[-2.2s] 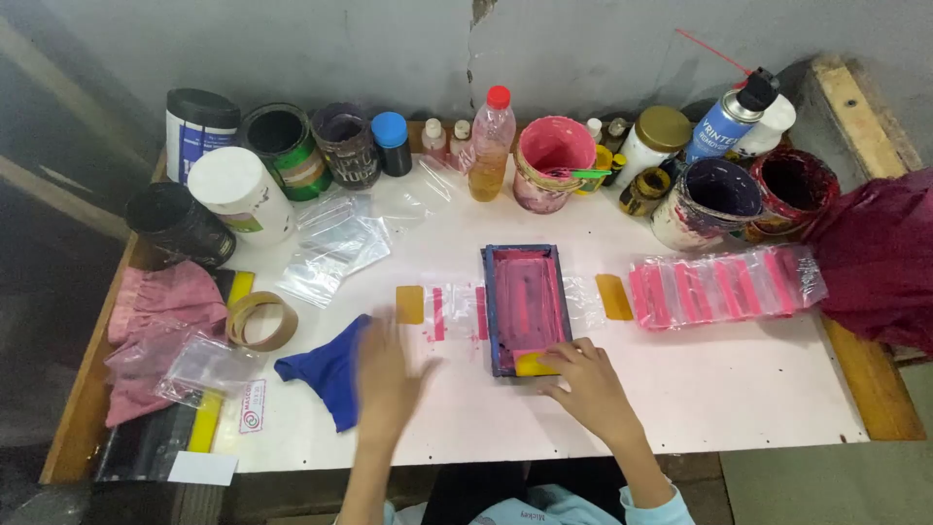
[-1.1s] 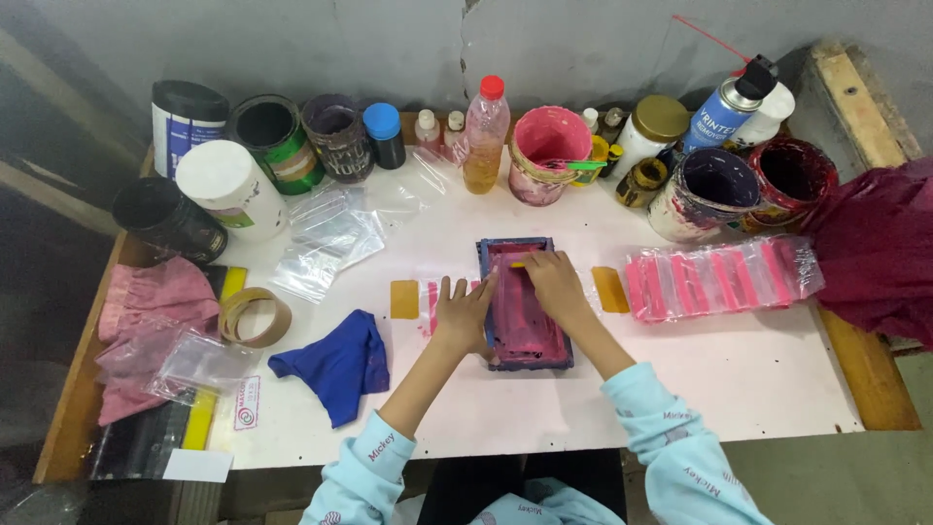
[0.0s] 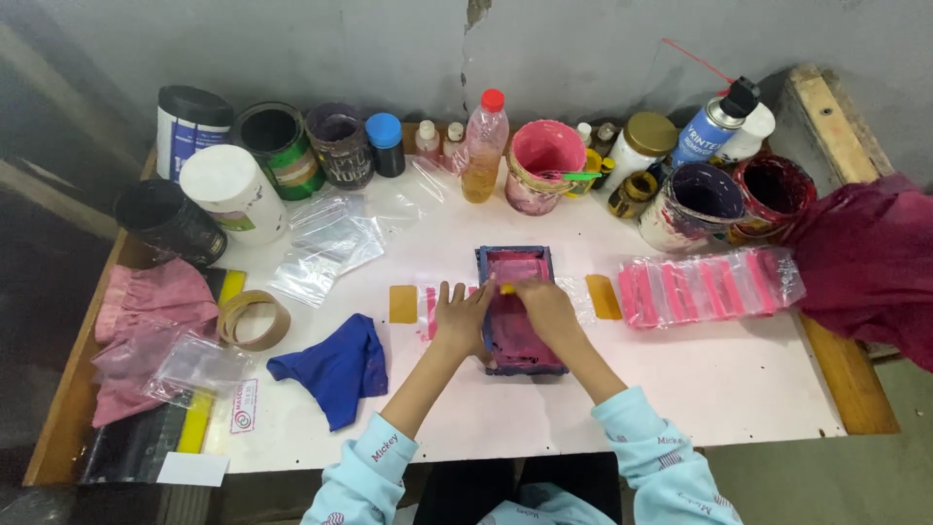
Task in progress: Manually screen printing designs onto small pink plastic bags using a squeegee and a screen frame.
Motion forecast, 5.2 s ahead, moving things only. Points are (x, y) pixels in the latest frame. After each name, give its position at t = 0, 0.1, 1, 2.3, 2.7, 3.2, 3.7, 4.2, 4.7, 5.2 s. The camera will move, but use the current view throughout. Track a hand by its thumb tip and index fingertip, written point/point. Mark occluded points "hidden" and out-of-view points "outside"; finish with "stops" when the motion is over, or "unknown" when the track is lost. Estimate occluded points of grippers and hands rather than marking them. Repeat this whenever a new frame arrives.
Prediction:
yellow squeegee: (513, 289) (513, 298) (518, 284) (510, 305) (525, 352) (546, 326) (520, 337) (523, 288) (527, 328) (537, 279)
right hand: (522, 292)/(512, 287) (524, 308)/(515, 301) (530, 289)/(516, 282) (527, 304)/(509, 298) (537, 351)/(518, 347) (558, 320)/(534, 326) (537, 347)/(520, 334) (534, 297)/(525, 287) (532, 340)/(531, 326) (541, 286)/(539, 277)

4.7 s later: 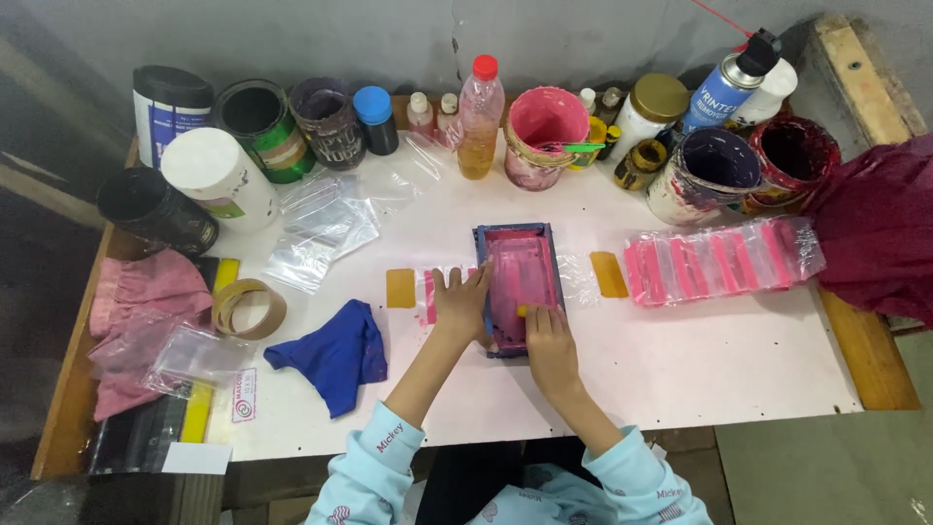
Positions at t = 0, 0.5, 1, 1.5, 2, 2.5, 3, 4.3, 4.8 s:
yellow squeegee: (528, 311) (537, 260) (516, 286) (521, 320) (518, 314) (526, 233) (506, 261) (514, 289) (515, 282)
left hand: (492, 349)/(489, 264) (491, 353)/(491, 263) (491, 352)/(493, 258) (493, 352)/(491, 260) (492, 350)/(490, 263) (474, 314)/(494, 264) (473, 302)/(495, 262) (473, 328)/(493, 266) (474, 325)/(494, 266)
right hand: (534, 322)/(533, 309) (542, 267)/(539, 258) (538, 294)/(522, 283) (535, 329)/(523, 316) (540, 333)/(520, 312) (540, 247)/(529, 229) (516, 272)/(507, 261) (524, 295)/(512, 285) (526, 291)/(512, 283)

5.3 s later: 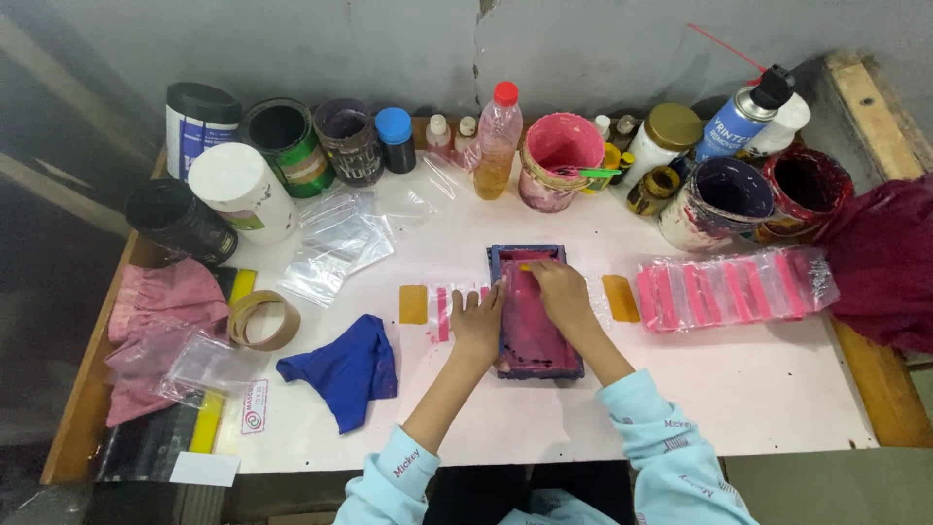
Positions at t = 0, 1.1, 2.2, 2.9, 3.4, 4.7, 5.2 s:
yellow squeegee: (529, 268) (528, 283) (531, 280) (519, 271) (525, 328) (530, 335) (522, 310)
left hand: (481, 329)/(505, 281) (489, 338)/(505, 283) (485, 325)/(508, 280) (484, 331)/(510, 280) (481, 336)/(507, 283) (501, 361)/(503, 286) (502, 369)/(502, 285)
right hand: (544, 276)/(528, 265) (540, 289)/(525, 283) (542, 287)/(528, 278) (538, 276)/(517, 265) (540, 336)/(526, 322) (546, 344)/(534, 332) (535, 319)/(523, 307)

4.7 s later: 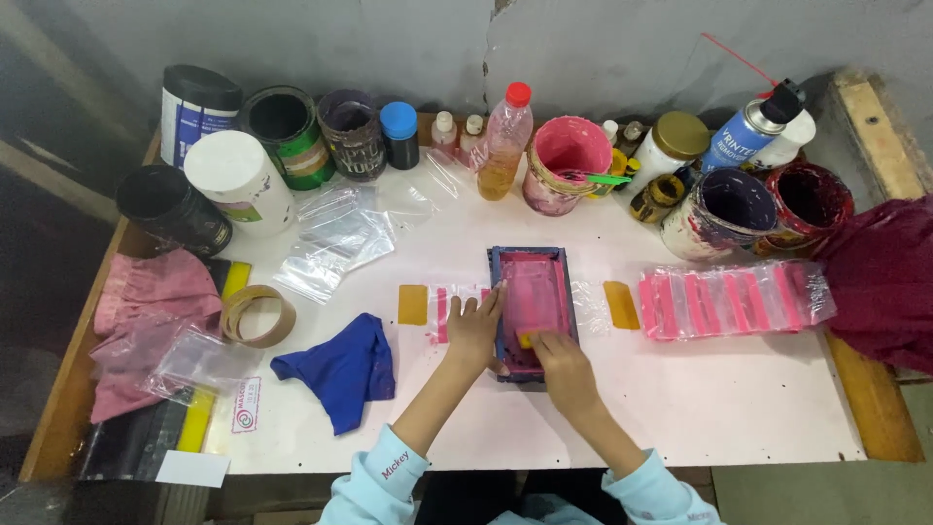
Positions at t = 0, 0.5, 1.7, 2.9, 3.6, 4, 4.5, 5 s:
yellow squeegee: (528, 340) (520, 315) (520, 271) (533, 330) (528, 284) (533, 305) (522, 298) (527, 353)
left hand: (499, 366)/(503, 290) (499, 374)/(501, 289) (496, 340)/(496, 288) (490, 325)/(501, 291) (496, 326)/(504, 295) (490, 328)/(503, 296) (490, 322)/(500, 293) (490, 320)/(500, 291)
right hand: (544, 349)/(531, 337) (533, 324)/(521, 312) (533, 280)/(520, 271) (550, 338)/(533, 330) (543, 291)/(527, 281) (554, 313)/(537, 308) (542, 307)/(522, 296) (547, 360)/(527, 348)

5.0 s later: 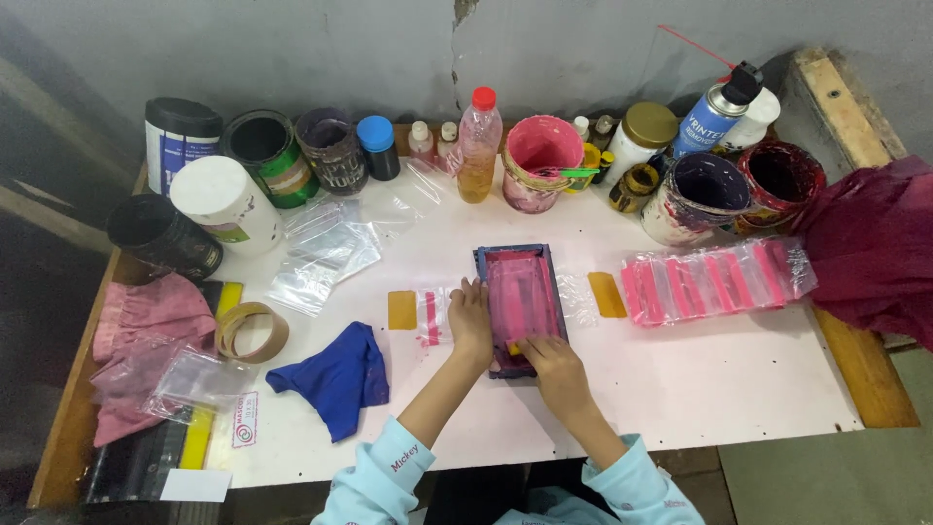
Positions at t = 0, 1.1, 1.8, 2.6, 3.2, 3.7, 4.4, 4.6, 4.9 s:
yellow squeegee: (518, 347) (511, 294) (510, 273) (509, 320) (513, 291) (505, 266) (517, 271) (509, 295) (517, 335)
left hand: (476, 316)/(485, 288) (479, 327)/(485, 289) (499, 378)/(488, 329) (491, 358)/(489, 326) (488, 353)/(490, 328) (489, 356)/(491, 334) (488, 357)/(492, 343) (487, 351)/(490, 339) (484, 354)/(492, 347)
right hand: (538, 352)/(517, 342) (531, 305)/(512, 292) (517, 277)/(509, 278) (519, 326)/(508, 316) (528, 295)/(510, 287) (518, 273)/(499, 265) (530, 275)/(512, 269) (519, 303)/(505, 293) (544, 357)/(519, 339)

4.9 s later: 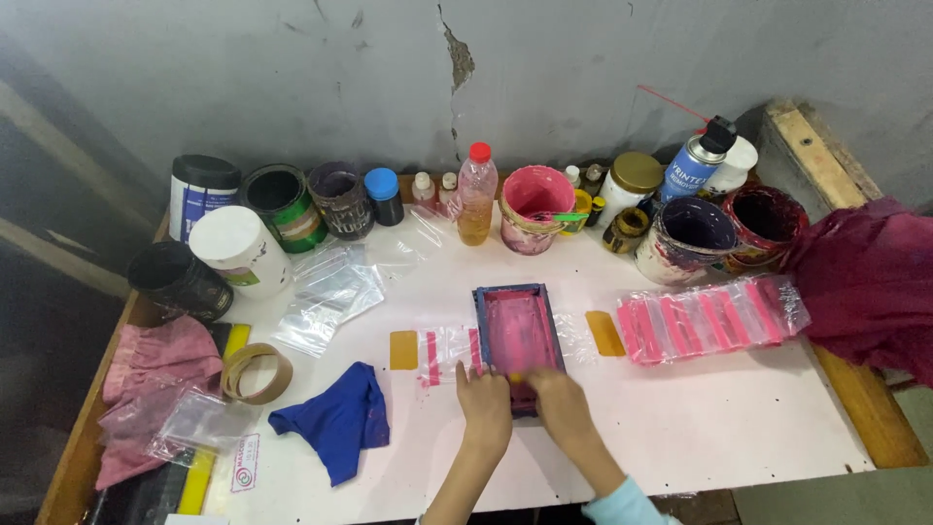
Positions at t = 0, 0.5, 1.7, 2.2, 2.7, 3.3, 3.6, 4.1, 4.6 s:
yellow squeegee: (519, 378) (512, 361) (527, 406) (520, 406) (518, 403) (520, 403) (523, 401) (524, 399) (564, 377)
blue screen printing frame with pink mesh: (520, 349) (522, 348) (521, 351) (521, 350) (519, 347) (518, 344) (518, 344) (519, 342) (543, 324)
left hand: (488, 397)/(496, 390) (493, 390)/(494, 379) (453, 396)/(456, 366) (453, 397)/(453, 364) (460, 396)/(454, 369) (465, 399)/(458, 374) (466, 398)/(459, 375) (465, 398)/(457, 372) (452, 400)/(451, 370)
right hand: (546, 399)/(521, 382) (524, 379)/(511, 360) (514, 429)/(509, 406) (501, 417)/(503, 409) (500, 411)/(502, 402) (502, 409)/(503, 400) (503, 410)/(505, 401) (504, 407)/(506, 396) (544, 389)/(547, 376)

